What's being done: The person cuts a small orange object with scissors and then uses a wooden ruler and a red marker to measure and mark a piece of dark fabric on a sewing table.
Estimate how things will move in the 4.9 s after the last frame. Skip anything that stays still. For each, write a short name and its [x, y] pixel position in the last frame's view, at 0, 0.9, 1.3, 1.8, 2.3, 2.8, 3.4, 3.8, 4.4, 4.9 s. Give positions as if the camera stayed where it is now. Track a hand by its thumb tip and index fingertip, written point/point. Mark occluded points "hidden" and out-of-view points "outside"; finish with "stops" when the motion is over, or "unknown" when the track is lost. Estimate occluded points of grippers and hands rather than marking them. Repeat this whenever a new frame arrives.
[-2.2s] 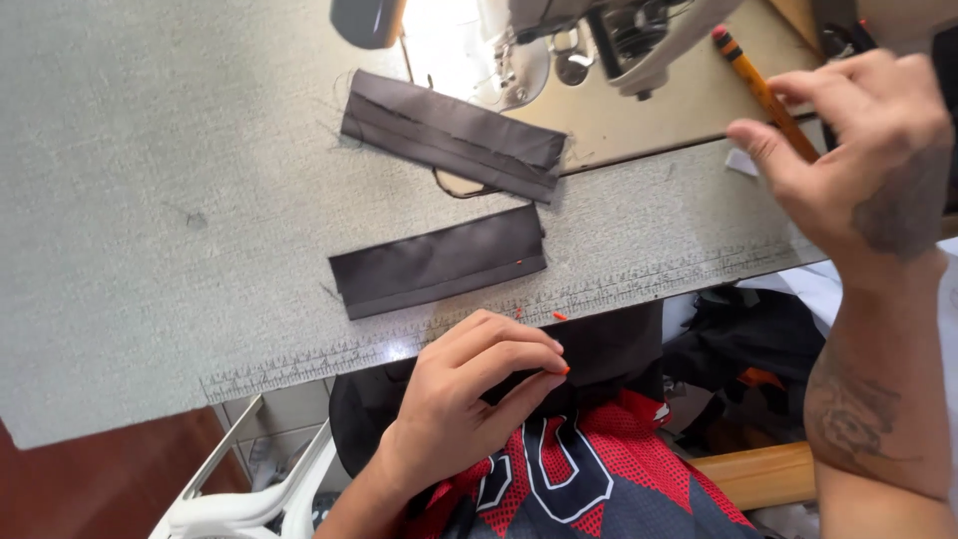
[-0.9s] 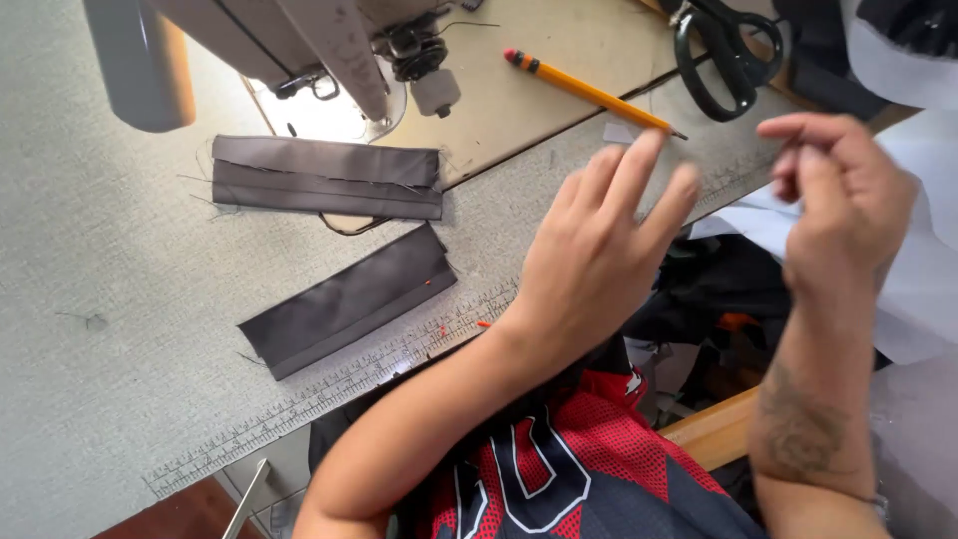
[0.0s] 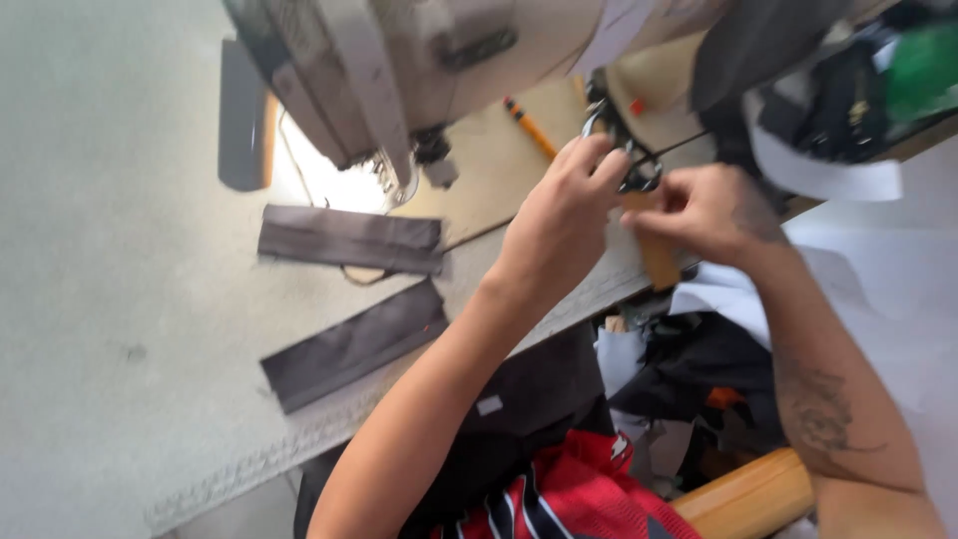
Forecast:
wooden ruler: [653, 240] [732, 357] [721, 356] [441, 458] [181, 480] [268, 417] [256, 377] [273, 339] [301, 352] [298, 359]
small red-orange marking chalk: hidden hidden hidden hidden hidden hidden [537, 267] [503, 357] [503, 322] [504, 321]
black-handled scissors: [621, 138] [640, 119] [617, 122] [617, 122] [617, 122] [617, 122] [617, 122] [617, 122] hidden hidden
left hand: [594, 206]/[615, 186] [646, 168]/[643, 124] [672, 134]/[657, 117] [433, 476]/[498, 434] [216, 441]/[227, 403] [336, 377]/[346, 341] [304, 361]/[305, 335] [307, 332]/[319, 309] [336, 340]/[354, 315] [325, 350]/[347, 319]
right hand: [627, 221]/[669, 230] [760, 415]/[778, 446] [773, 450]/[742, 454] [568, 477]/[595, 466] [453, 339]/[426, 322] [541, 270]/[512, 268] [535, 269]/[536, 265] [502, 346]/[500, 353] [503, 312]/[501, 318] [497, 311]/[497, 318]

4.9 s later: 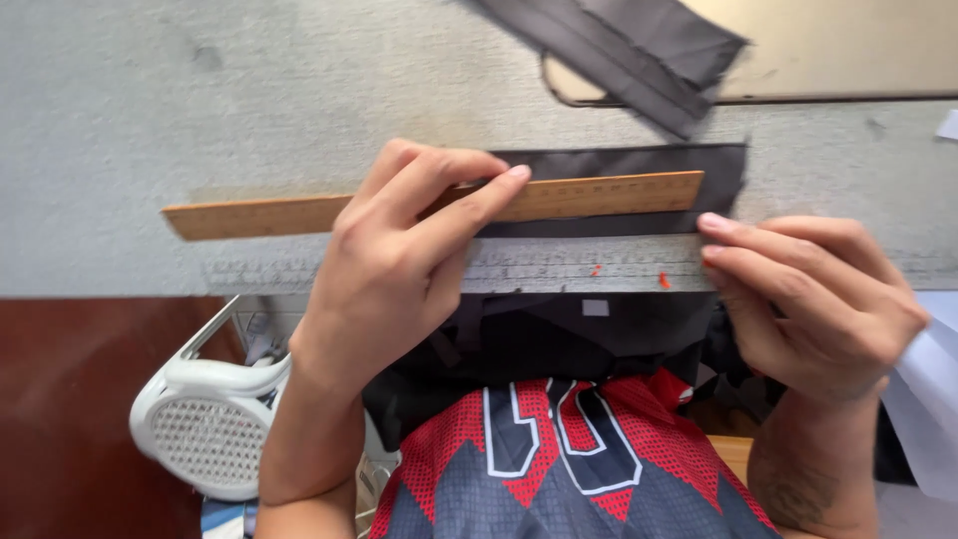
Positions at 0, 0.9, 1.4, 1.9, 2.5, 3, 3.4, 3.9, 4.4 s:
wooden ruler: [437, 207] [457, 206] [461, 202] [462, 210] [448, 203] [455, 191] [470, 188] [445, 178] [422, 176]
small red-orange marking chalk: [717, 266] [711, 257] [716, 252] [716, 255] [716, 253] [715, 256] [721, 247] [729, 235] [715, 221]
left hand: [465, 198]/[522, 172] [479, 193]/[529, 184] [485, 183]/[537, 187] [484, 198]/[528, 189] [479, 190]/[529, 185] [477, 179]/[532, 174] [494, 175]/[542, 172] [503, 164]/[548, 159] [492, 163]/[536, 158]
right hand: [715, 247]/[706, 255] [713, 243]/[716, 248] [724, 234]/[722, 247] [721, 240]/[723, 249] [716, 233]/[723, 246] [721, 237]/[721, 245] [733, 230]/[734, 239] [724, 237]/[749, 233] [723, 222]/[734, 216]

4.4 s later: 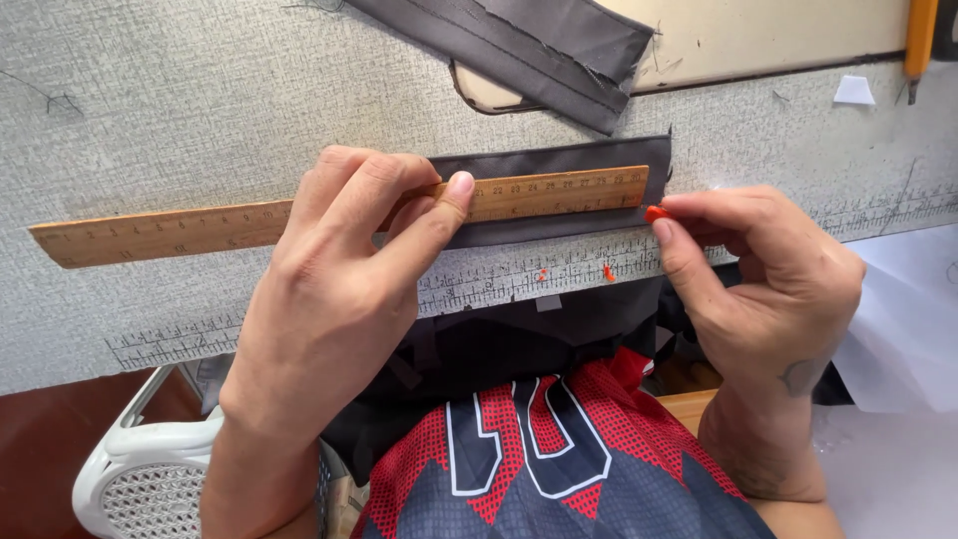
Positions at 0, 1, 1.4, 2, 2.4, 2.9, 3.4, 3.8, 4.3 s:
wooden ruler: [347, 217] [344, 211] [333, 215] [329, 219] [335, 219] [335, 222] [330, 224] stops
small red-orange marking chalk: [656, 213] [656, 216] [643, 206] [746, 218] [607, 234] [545, 224] [534, 234] [547, 258] hidden
left hand: [422, 191]/[467, 181] [429, 186]/[465, 178] [423, 193]/[454, 178] [424, 201]/[451, 184] [427, 205]/[449, 185] [430, 218]/[445, 190] [434, 217]/[441, 193] [422, 208]/[433, 189] [408, 194]/[413, 147]
right hand: [663, 212]/[672, 206] [663, 215]/[673, 200] [647, 196]/[661, 204] [754, 204]/[796, 191] [605, 231]/[626, 232] [549, 221]/[560, 231] [537, 235]/[544, 247] [545, 252]/[568, 264] [432, 242]/[438, 252]

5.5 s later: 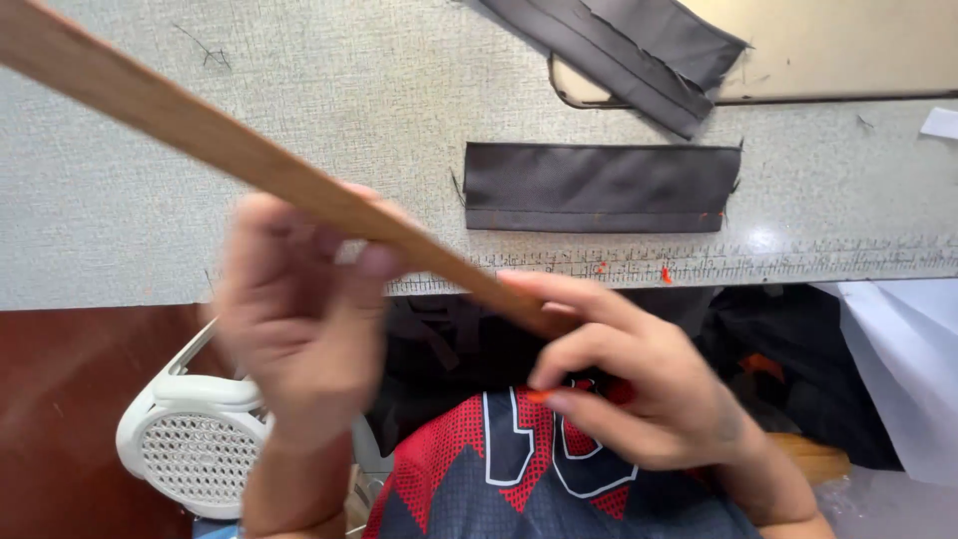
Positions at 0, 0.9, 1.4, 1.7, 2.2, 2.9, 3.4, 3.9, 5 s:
wooden ruler: [307, 190] [431, 227] [423, 226] [416, 230] [411, 226] [510, 202] [490, 208] [477, 210] [468, 211]
small red-orange marking chalk: [537, 395] [479, 374] [478, 233] [453, 222] [448, 157] [564, 373] [525, 378] [576, 256] [494, 170]
dark gray fabric strip: [599, 187] [599, 187] [599, 187] [599, 187] [599, 187] [389, 210] [398, 199] [383, 188] [383, 188]
left hand: [385, 253]/[329, 221] [441, 267]/[414, 212] [437, 261]/[419, 209] [426, 261]/[411, 212] [421, 260]/[409, 207] [377, 239]/[357, 204] [500, 258]/[460, 175] [488, 245]/[475, 192] [483, 245]/[463, 187]
right hand: [552, 393]/[539, 395] [488, 377]/[480, 374] [480, 230]/[482, 235] [460, 218]/[462, 223] [452, 143]/[454, 146] [573, 366]/[569, 368] [535, 375]/[529, 373] [580, 256]/[582, 247] [502, 160]/[507, 161]

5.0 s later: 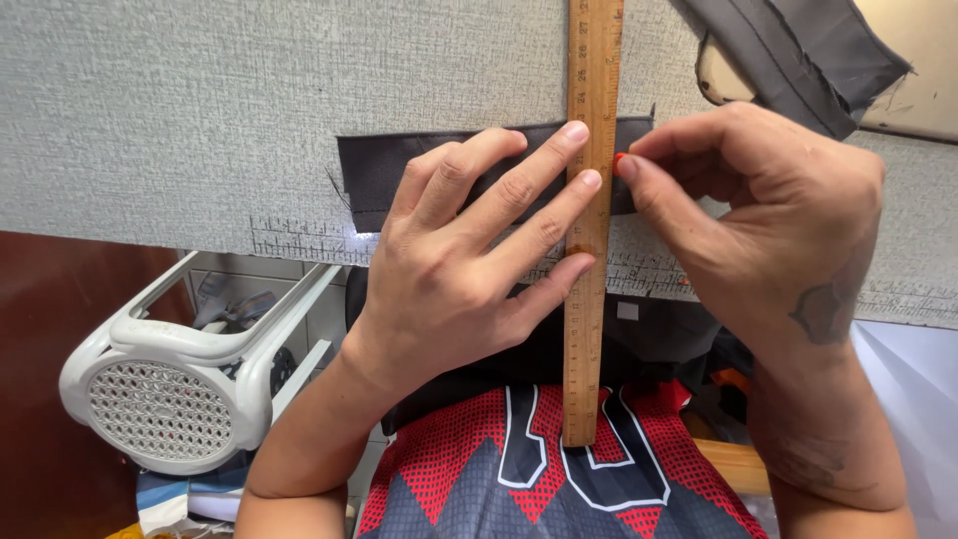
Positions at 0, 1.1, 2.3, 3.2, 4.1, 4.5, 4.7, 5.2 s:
wooden ruler: [588, 202] [577, 196] [355, 232] [351, 241] [479, 172] [775, 197] [795, 261] [809, 334]
small red-orange marking chalk: [618, 160] [578, 407] [497, 309] [395, 208] [533, 388] [861, 409] [945, 460] outside
dark gray fabric strip: [494, 174] [494, 174] [494, 174] [494, 174] [494, 174] outside outside outside
dark gray fabric strip: [793, 52] [793, 52] [793, 52] [793, 52] [793, 52] [793, 52] [793, 52] [647, 285]
left hand: [596, 242]/[591, 174] [345, 192]/[320, 165] [366, 229]/[344, 187] [352, 233]/[341, 194] [395, 247]/[359, 193] [404, 70]/outside [739, 286]/[810, 133] [638, 321]/[613, 293]
right hand: [630, 150]/[639, 153] [590, 401]/[581, 398] [514, 312]/[513, 305] [400, 193]/[405, 201] [544, 374]/[535, 380] [909, 405]/[849, 400] outside/[915, 437] outside/[955, 493]

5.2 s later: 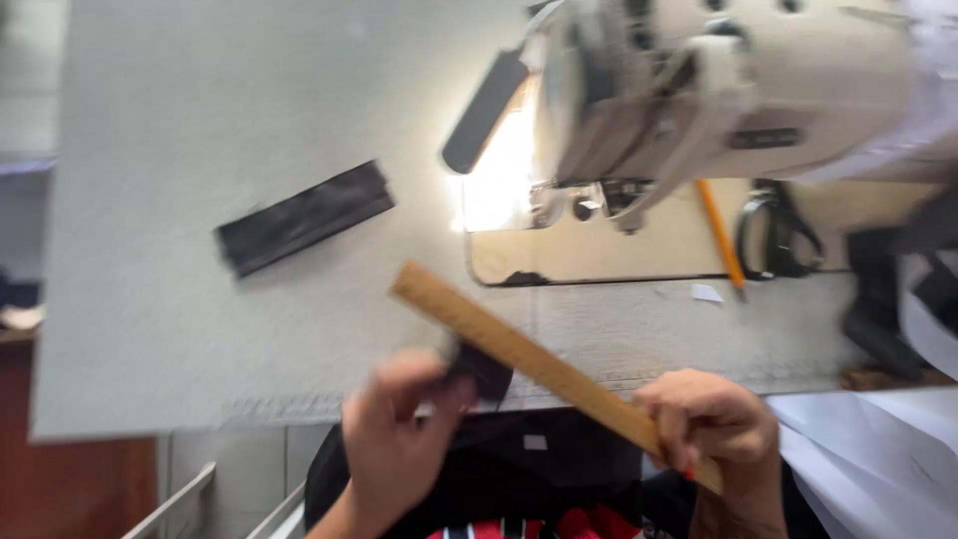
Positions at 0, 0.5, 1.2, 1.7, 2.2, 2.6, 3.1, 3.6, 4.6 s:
wooden ruler: [557, 377] [554, 374] [218, 417] [350, 359] [359, 351] [388, 359] [400, 353] [408, 354] [410, 348]
small red-orange marking chalk: [689, 473] [685, 467] [506, 432] [541, 388] [552, 386] [565, 385] [569, 388] [569, 391] [618, 350]
dark gray fabric strip: [476, 374] [462, 315] [477, 304] [491, 329] [488, 332] [493, 332] stops
left hand: [464, 392]/[438, 373] [418, 339]/[409, 337] [216, 397]/[233, 380] [350, 354]/[373, 305] [404, 338]/[414, 328] [417, 350]/[434, 333] [417, 339]/[436, 330] [410, 344]/[437, 331] [421, 337]/[445, 326]
right hand: [683, 444]/[686, 464] [680, 446]/[679, 463] [515, 415]/[508, 427] [549, 378]/[547, 387] [563, 376]/[558, 385] [575, 371]/[571, 382] [576, 367]/[575, 384] [575, 369]/[578, 386] [622, 337]/[626, 338]

